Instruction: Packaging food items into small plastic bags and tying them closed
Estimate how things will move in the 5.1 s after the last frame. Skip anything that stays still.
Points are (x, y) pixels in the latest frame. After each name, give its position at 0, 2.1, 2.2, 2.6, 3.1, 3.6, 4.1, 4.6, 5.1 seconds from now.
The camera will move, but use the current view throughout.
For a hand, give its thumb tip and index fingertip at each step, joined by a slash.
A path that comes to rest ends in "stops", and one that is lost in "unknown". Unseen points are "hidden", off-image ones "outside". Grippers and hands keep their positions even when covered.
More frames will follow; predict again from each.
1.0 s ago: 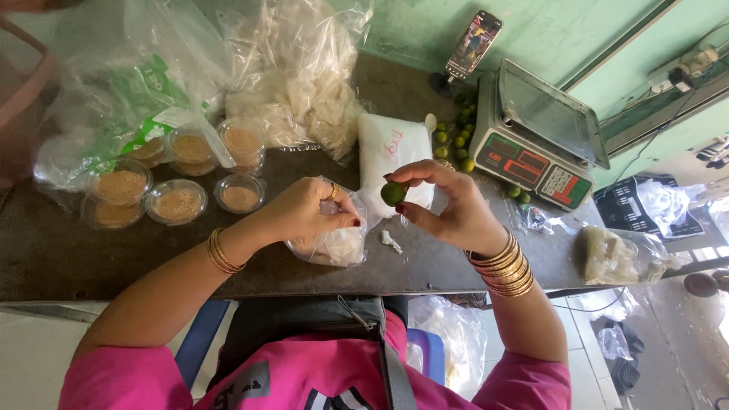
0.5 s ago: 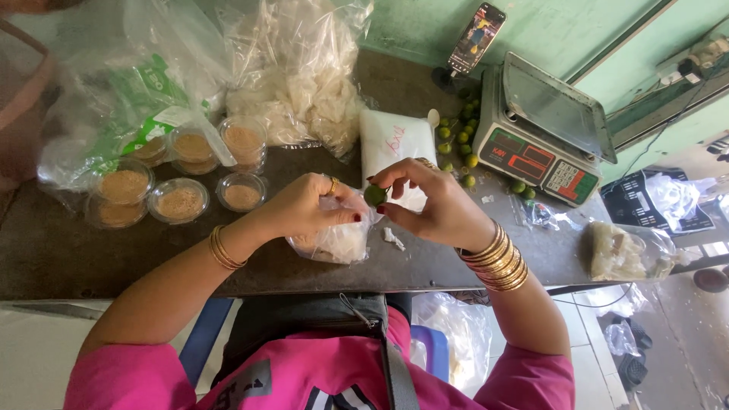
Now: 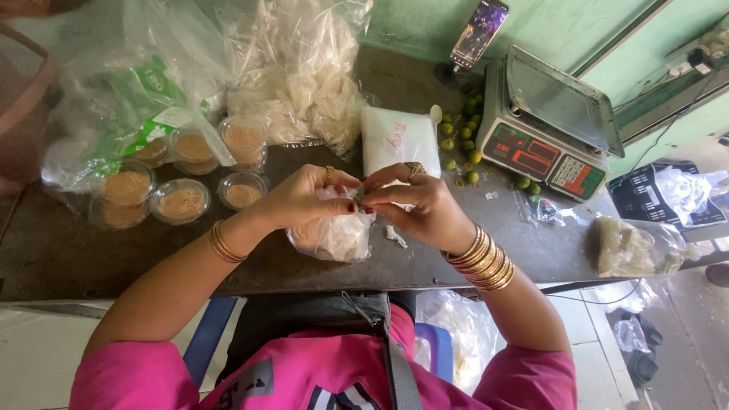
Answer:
small green lime: (362, 198) (354, 222) (352, 222) (347, 210) (355, 214) (352, 209) (358, 207) (364, 204) (370, 202)
small green lime: (533, 189) (533, 189) (526, 189) (488, 186) (385, 179) (363, 203) (372, 206) (380, 209) (387, 211)
small clear plastic bag: (360, 205) (351, 190) (350, 186) (356, 190) (363, 206) (370, 194) (362, 195) (364, 204) (376, 205)
left hand: (358, 213)/(366, 193) (350, 238)/(354, 219) (348, 238)/(355, 215) (356, 239)/(340, 219) (360, 235)/(362, 205) (360, 227)/(361, 198) (363, 216)/(368, 184) (366, 217)/(370, 185) (357, 200)/(364, 191)
right hand: (369, 209)/(364, 202) (556, 185)/(549, 181) (538, 185)/(536, 181) (532, 183)/(546, 172) (393, 196)/(400, 167) (368, 222)/(377, 141) (371, 198)/(367, 194) (358, 202)/(365, 198) (440, 177)/(438, 169)

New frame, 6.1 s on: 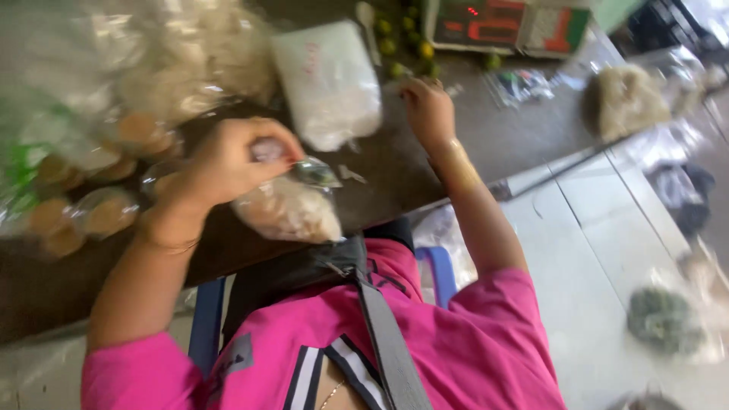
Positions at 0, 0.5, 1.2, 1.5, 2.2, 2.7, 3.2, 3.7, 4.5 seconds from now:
clear bag of pale food: (289, 210) (275, 213) (279, 217) (286, 168) (241, 214) (278, 216) (269, 223) (267, 223) (272, 231)
small green lime: (308, 171) (306, 175) (308, 179) (313, 135) (274, 197) (286, 187) (281, 213) (276, 208) (289, 201)
small green lime: (325, 178) (317, 183) (319, 185) (329, 140) (292, 214) (290, 210) (282, 232) (278, 231) (305, 216)
small clear plastic bag: (317, 174) (312, 178) (314, 183) (333, 142) (287, 206) (289, 198) (283, 222) (279, 220) (300, 207)
yellow rubber band: hidden (302, 156) (307, 159) (275, 205) (285, 177) (285, 157) (292, 198) (292, 195) (319, 184)
left hand: (289, 163)/(298, 155) (309, 165)/(306, 137) (304, 167)/(301, 160) (305, 127)/(300, 125) (277, 178)/(277, 170) (283, 156)/(283, 157) (291, 196)/(285, 175) (288, 194)/(281, 170) (270, 198)/(271, 188)
right hand: (406, 96)/(401, 87) (306, 151)/(307, 145) (312, 156)/(313, 154) (258, 314)/(255, 242) (328, 174)/(313, 191) (305, 170)/(284, 165) (294, 212)/(281, 198) (299, 210)/(281, 196) (359, 168)/(364, 177)

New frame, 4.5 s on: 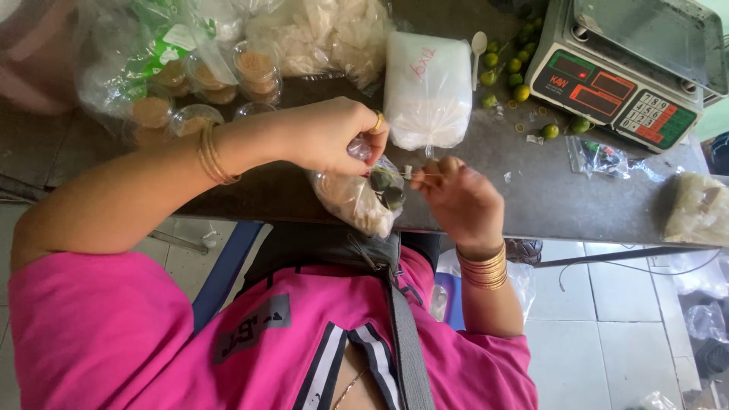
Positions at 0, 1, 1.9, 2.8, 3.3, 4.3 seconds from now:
clear bag of pale food: (354, 200) (381, 204) (377, 202) (381, 201) (370, 195) (379, 196)
small green lime: (380, 180) (396, 182) stops
small green lime: (392, 198) (399, 195) (406, 199) (404, 198) stops
small clear plastic bag: (387, 189) (398, 186) stops
left hand: (365, 171)/(369, 162) (400, 170)/(405, 139) (397, 163)/(396, 162) (405, 165)/(402, 155) (400, 166)/(404, 152) (403, 168)/(400, 163)
right hand: (460, 175)/(457, 185) (403, 153)/(400, 136) (418, 153)/(417, 163) (404, 165)/(397, 160) (409, 158)/(398, 155) (418, 151)/(411, 151)

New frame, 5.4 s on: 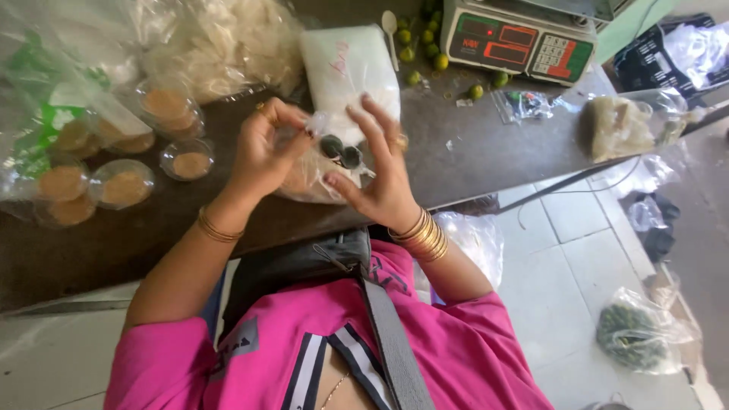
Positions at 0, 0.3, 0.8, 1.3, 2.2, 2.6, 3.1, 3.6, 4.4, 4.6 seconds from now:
clear bag of pale food: (319, 173) (309, 164) (439, 146) (614, 126) (602, 132) stops
small green lime: (351, 157) (340, 156) (505, 120) (650, 131) (627, 130) stops
small clear plastic bag: (341, 150) (336, 149) (503, 120) (650, 129) (626, 128) stops
small clear plastic bag: hidden hidden hidden hidden hidden hidden hidden hidden (353, 153) (338, 155)
left hand: (313, 134)/(303, 129) (306, 129)/(307, 123) (248, 92)/(275, 92) (97, 56)/(109, 52) (330, 125)/(330, 123) (320, 122)/(322, 120) (326, 128)/(329, 125) (331, 131)/(334, 128) (306, 127)/(321, 171) (312, 154)/(320, 158)
right hand: (324, 174)/(343, 120) (311, 196)/(333, 121) (470, 154)/(493, 144) (610, 116)/(667, 132) (357, 140)/(358, 135) (360, 140)/(365, 146) (360, 142)/(366, 147) (359, 143)/(361, 146) (356, 167)/(352, 160) (342, 201)/(324, 191)

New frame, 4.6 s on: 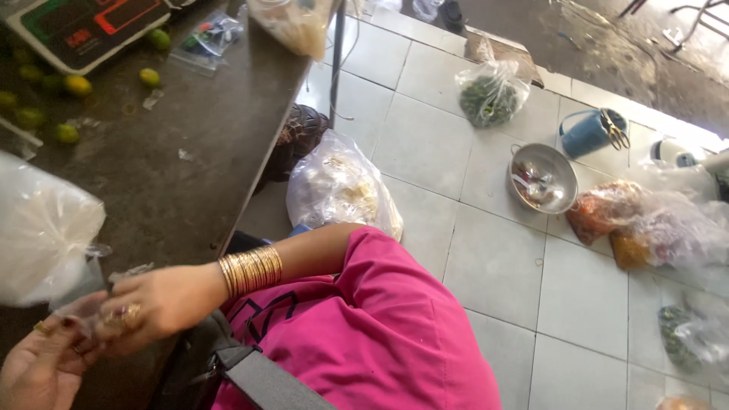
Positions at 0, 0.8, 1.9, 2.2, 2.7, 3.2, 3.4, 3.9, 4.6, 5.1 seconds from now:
small clear plastic bag: (87, 298) (93, 324) (102, 334) (93, 340) (81, 370) (74, 383) (74, 377) (56, 368) (79, 312) (85, 301)
small green lime: (149, 77) (149, 77) (67, 260) (68, 289) (53, 322) (46, 338) (44, 334) (97, 336) (95, 318) (92, 309)
small green lime: (158, 40) (158, 40) (158, 40) (158, 40) (158, 40) (158, 40) (158, 40) (158, 40) (100, 118) (17, 227)
left hand: (68, 320)/(91, 305) (89, 318)/(88, 313) (83, 323)/(107, 321) (75, 323)/(97, 325) (73, 332)/(75, 321) (50, 341)/(71, 329) (52, 346)/(75, 327) (94, 362)/(102, 330) (103, 330)/(96, 297) (106, 321)/(88, 295)
right hand: (131, 345)/(105, 356) (74, 305)/(65, 303) (52, 262)/(20, 254) (55, 293)/(29, 286) (49, 338)/(30, 321) (32, 355)/(45, 339) (6, 358)/(30, 337) outside (155, 53)/(144, 31) (25, 244)/outside

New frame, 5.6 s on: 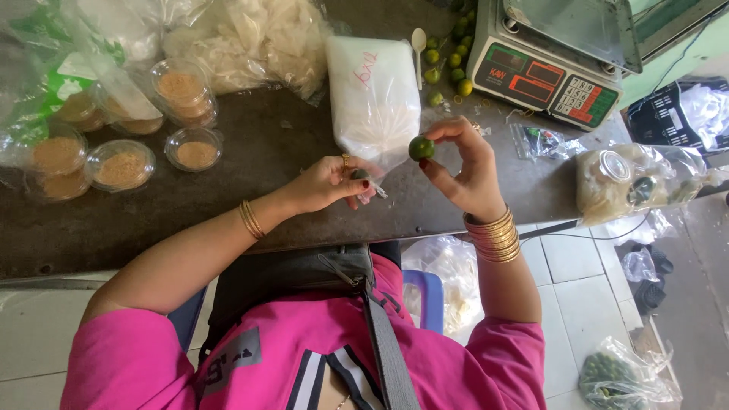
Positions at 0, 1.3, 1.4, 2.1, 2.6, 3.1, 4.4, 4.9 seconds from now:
small clear plastic bag: (369, 175) (362, 177) (362, 179) (362, 182) (360, 182) (351, 201) (465, 129) (465, 129)
small green lime: (359, 177) hidden hidden (349, 189) (348, 189) (344, 208) (463, 131) (463, 131)
small green lime: (421, 148) (399, 154) (398, 155) (390, 164) (390, 163) (366, 180) (477, 126) (477, 126)
right hand: (420, 160)/(430, 139) (398, 166)/(406, 147) (397, 167)/(405, 147) (389, 176)/(393, 157) (392, 173)/(398, 152) (363, 191)/(369, 186) (424, 174)/(424, 168) (424, 176)/(426, 169)

